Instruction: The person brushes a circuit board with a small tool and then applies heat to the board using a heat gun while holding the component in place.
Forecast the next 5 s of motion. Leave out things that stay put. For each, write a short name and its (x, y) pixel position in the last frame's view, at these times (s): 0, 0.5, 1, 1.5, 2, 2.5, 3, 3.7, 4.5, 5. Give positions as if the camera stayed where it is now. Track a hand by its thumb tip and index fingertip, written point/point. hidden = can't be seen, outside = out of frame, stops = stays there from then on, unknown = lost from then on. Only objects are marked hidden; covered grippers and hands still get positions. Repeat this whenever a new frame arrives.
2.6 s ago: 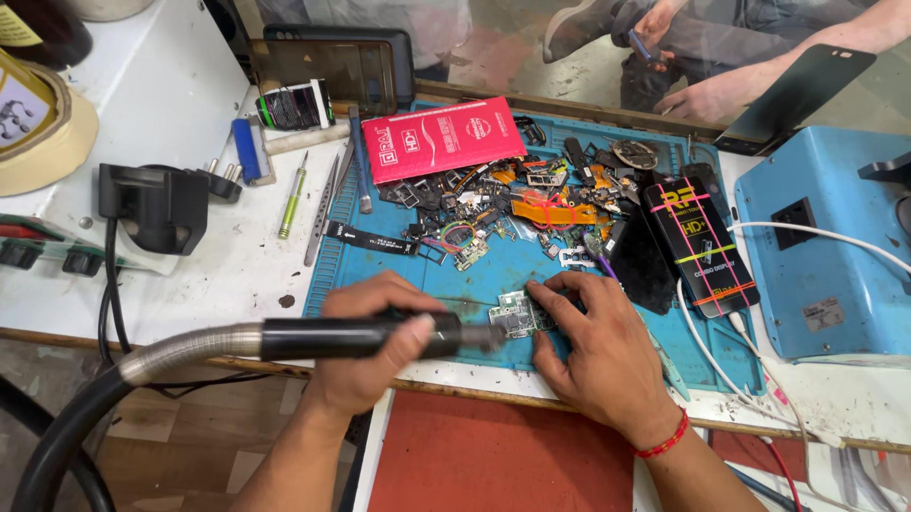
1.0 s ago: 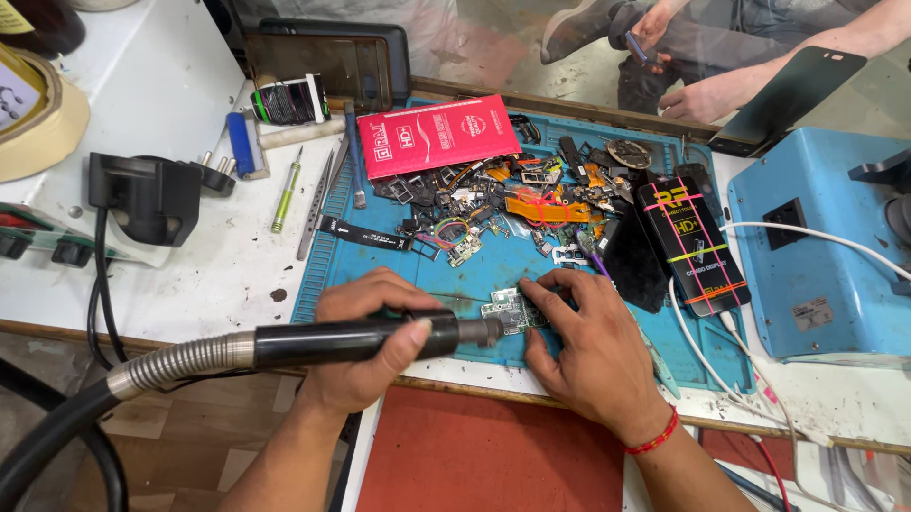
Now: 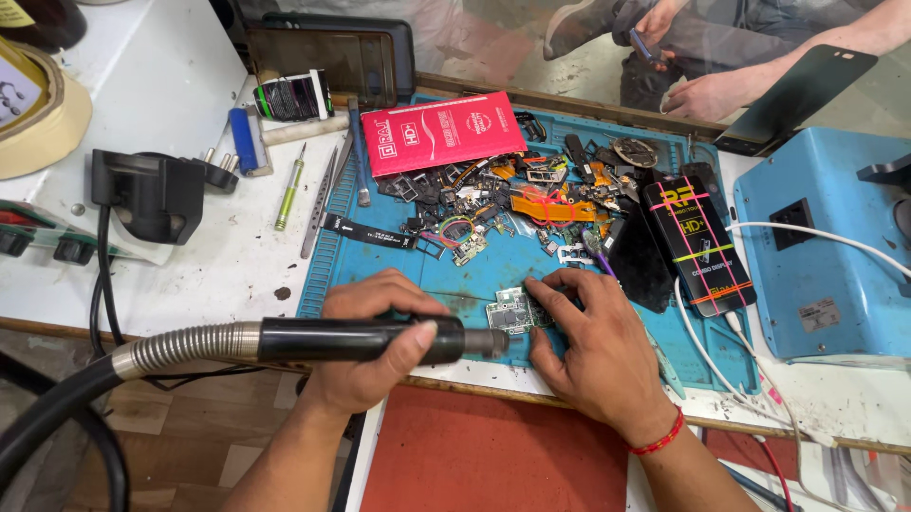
black heat gun with hose: (353, 341) (360, 341) (358, 342) (356, 341) (355, 339) (349, 336) (349, 335) (330, 325) (343, 333) (352, 337)

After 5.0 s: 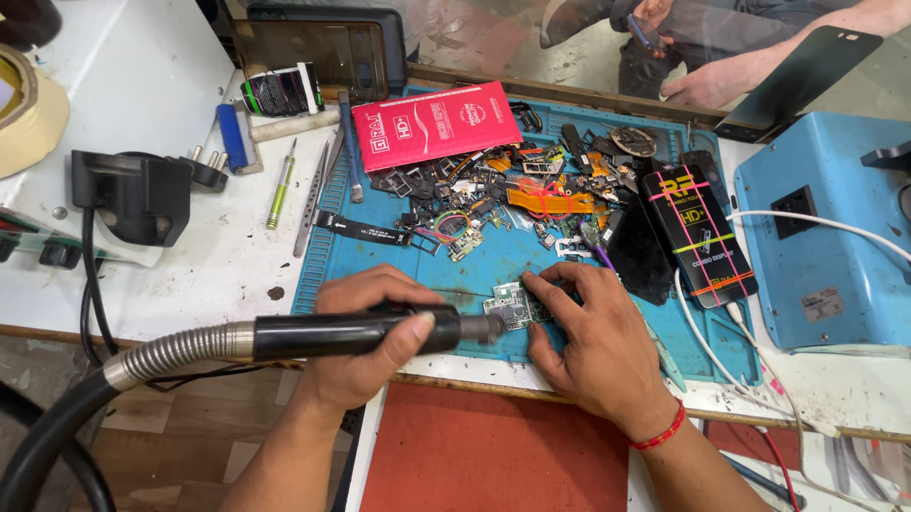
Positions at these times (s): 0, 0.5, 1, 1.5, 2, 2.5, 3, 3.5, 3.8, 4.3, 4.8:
left hand: (423, 313)/(424, 299) (420, 313)/(424, 296) (426, 317)/(426, 299) (424, 318)/(427, 302) (423, 317)/(424, 301) (424, 317)/(424, 300) (417, 306)/(417, 293) (424, 315)/(426, 302) (415, 310)/(418, 296) (426, 299)/(428, 288) (410, 294)/(414, 284)

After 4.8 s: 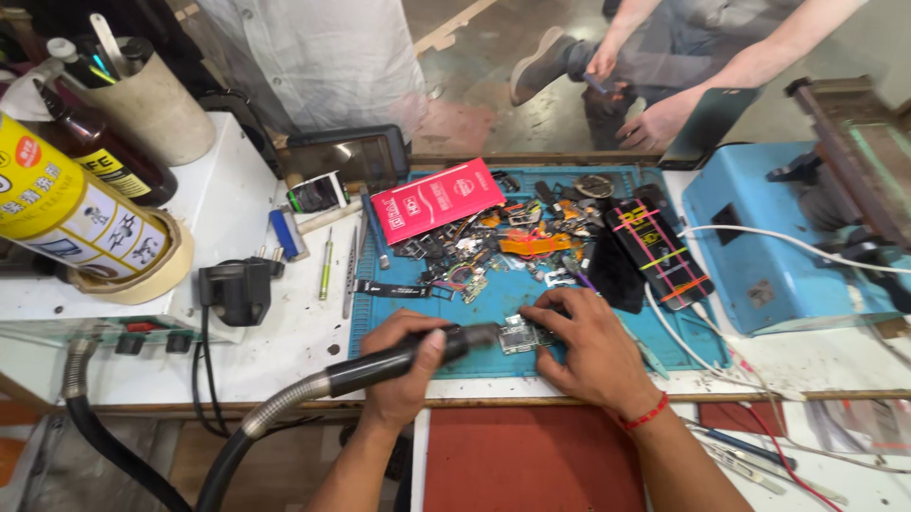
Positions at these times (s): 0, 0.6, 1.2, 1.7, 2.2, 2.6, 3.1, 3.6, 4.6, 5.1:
black heat gun with hose: (391, 363) (399, 367) (390, 362) (390, 364) (400, 370) (386, 355) (393, 358) (385, 363) (387, 381) (381, 380)
left hand: (441, 335)/(442, 327) (448, 344)/(447, 334) (445, 339)/(444, 328) (443, 342)/(443, 332) (451, 346)/(450, 332) (441, 339)/(443, 329) (447, 341)/(447, 331) (437, 335)/(436, 325) (441, 363)/(440, 345) (433, 363)/(436, 345)

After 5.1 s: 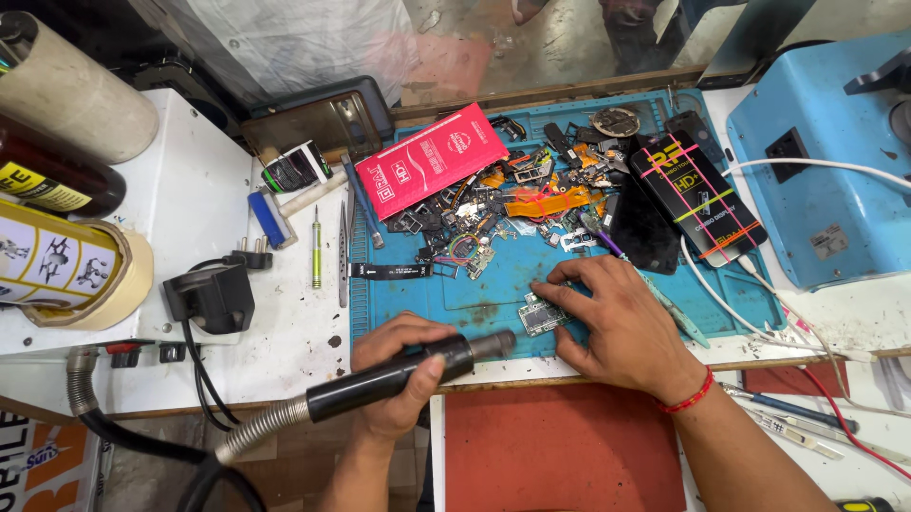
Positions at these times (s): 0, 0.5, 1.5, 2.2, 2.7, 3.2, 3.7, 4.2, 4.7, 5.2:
black heat gun with hose: (384, 380) (381, 374) (391, 383) (396, 375) (392, 372) (393, 369) (403, 376) stops
left hand: (440, 356)/(442, 334) (437, 354)/(440, 332) (450, 357)/(447, 332) (458, 357)/(453, 330) (455, 354)/(453, 329) (454, 350)/(452, 322) (462, 355)/(457, 325) (465, 357)/(459, 326) (456, 346)/(451, 317) (457, 353)/(458, 322)

